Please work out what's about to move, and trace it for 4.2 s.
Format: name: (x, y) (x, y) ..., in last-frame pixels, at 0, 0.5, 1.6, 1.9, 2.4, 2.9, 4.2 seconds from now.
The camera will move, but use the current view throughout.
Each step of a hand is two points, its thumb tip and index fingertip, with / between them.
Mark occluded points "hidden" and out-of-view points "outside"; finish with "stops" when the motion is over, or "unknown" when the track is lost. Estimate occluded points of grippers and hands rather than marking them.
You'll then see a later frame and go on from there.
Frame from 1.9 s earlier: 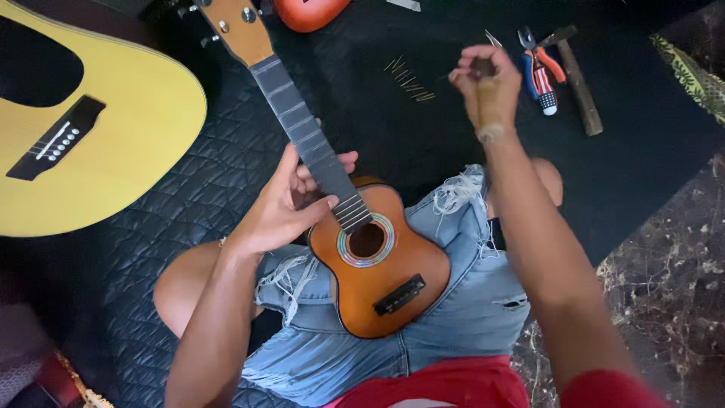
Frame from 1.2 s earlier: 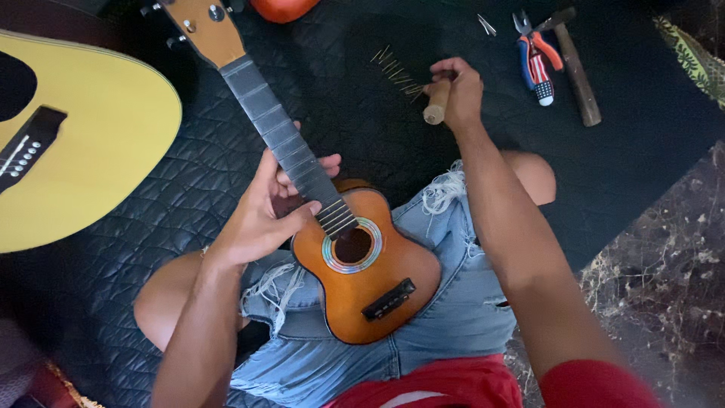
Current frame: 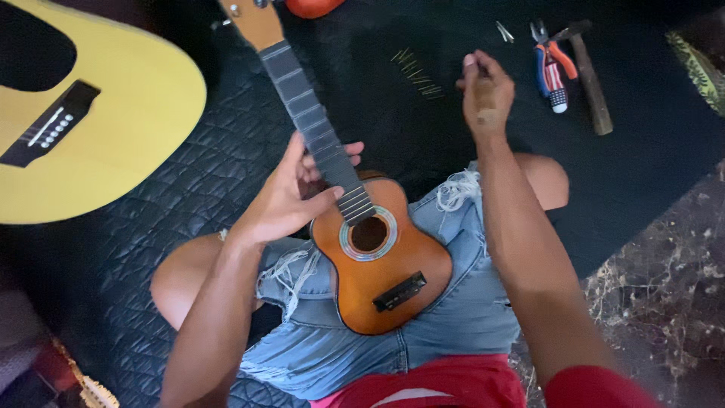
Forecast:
wooden-handled chisel: (485, 93) (493, 214) (418, 286) (422, 288) (414, 285) (413, 293) (409, 295)
left hand: (340, 191)/(334, 125) (343, 196)/(327, 116) (341, 199)/(320, 111) (344, 202)/(325, 115) (341, 201)/(321, 113) stops
right hand: (467, 60)/(470, 52) (463, 160)/(445, 136) (380, 241)/(368, 228) (379, 241)/(369, 228) (380, 239)/(369, 226) (372, 245)/(361, 231) (366, 250)/(357, 237)

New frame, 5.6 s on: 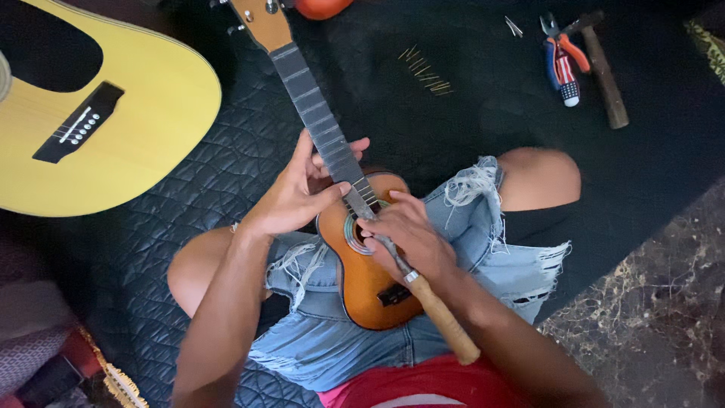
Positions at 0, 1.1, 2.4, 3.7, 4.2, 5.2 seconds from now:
orange-brown ukulele: (361, 207) (361, 206) (362, 206) (363, 200) (364, 201) (373, 181)
wooden-handled chisel: (411, 277) (401, 223) (467, 170) (459, 102) (473, 94) (570, 241)
thin metal fret wire: (355, 184) (353, 183) (392, 128) (449, 92) (445, 99) (445, 99)
left hand: (346, 190)/(328, 110) (349, 191)/(329, 108) (344, 191)/(327, 108) (348, 185)/(335, 108) (350, 182)/(334, 101) (329, 117)/(334, 96)
right hand: (369, 240)/(359, 224) (364, 181)/(368, 170) (419, 124)/(432, 103) (458, 93)/(459, 73) (464, 74)/(469, 61) (518, 181)/(509, 147)

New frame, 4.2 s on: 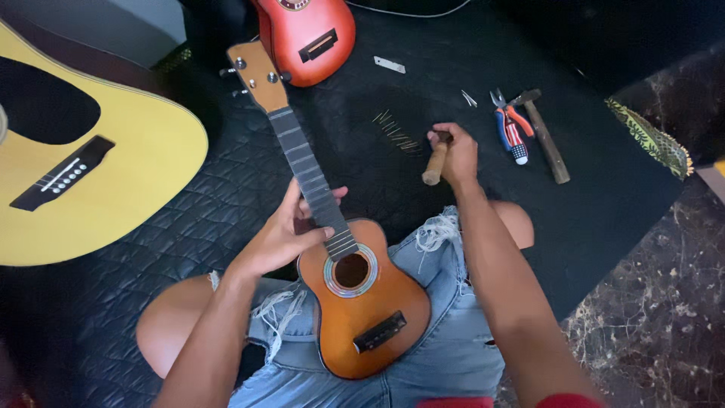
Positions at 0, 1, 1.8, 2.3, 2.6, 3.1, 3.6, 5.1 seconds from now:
orange-brown ukulele: (342, 249) (350, 231) (361, 229) (353, 227) (352, 225) (353, 226) stops
wooden-handled chisel: (438, 153) (523, 285) (469, 284) (475, 269) (489, 258) (461, 272) (426, 300) (436, 283)
left hand: (329, 232)/(316, 160) (311, 174)/(316, 155) (352, 227)/(299, 157) (339, 222)/(290, 157) (338, 222)/(287, 161) (341, 222)/(287, 159) (340, 229)/(291, 158) (346, 221)/(292, 159)
right hand: (430, 137)/(434, 126) (476, 232)/(468, 203) (439, 243)/(428, 215) (461, 234)/(430, 203) (481, 228)/(437, 200) (431, 229)/(424, 204) (378, 261)/(368, 245) (381, 256)/(371, 241)

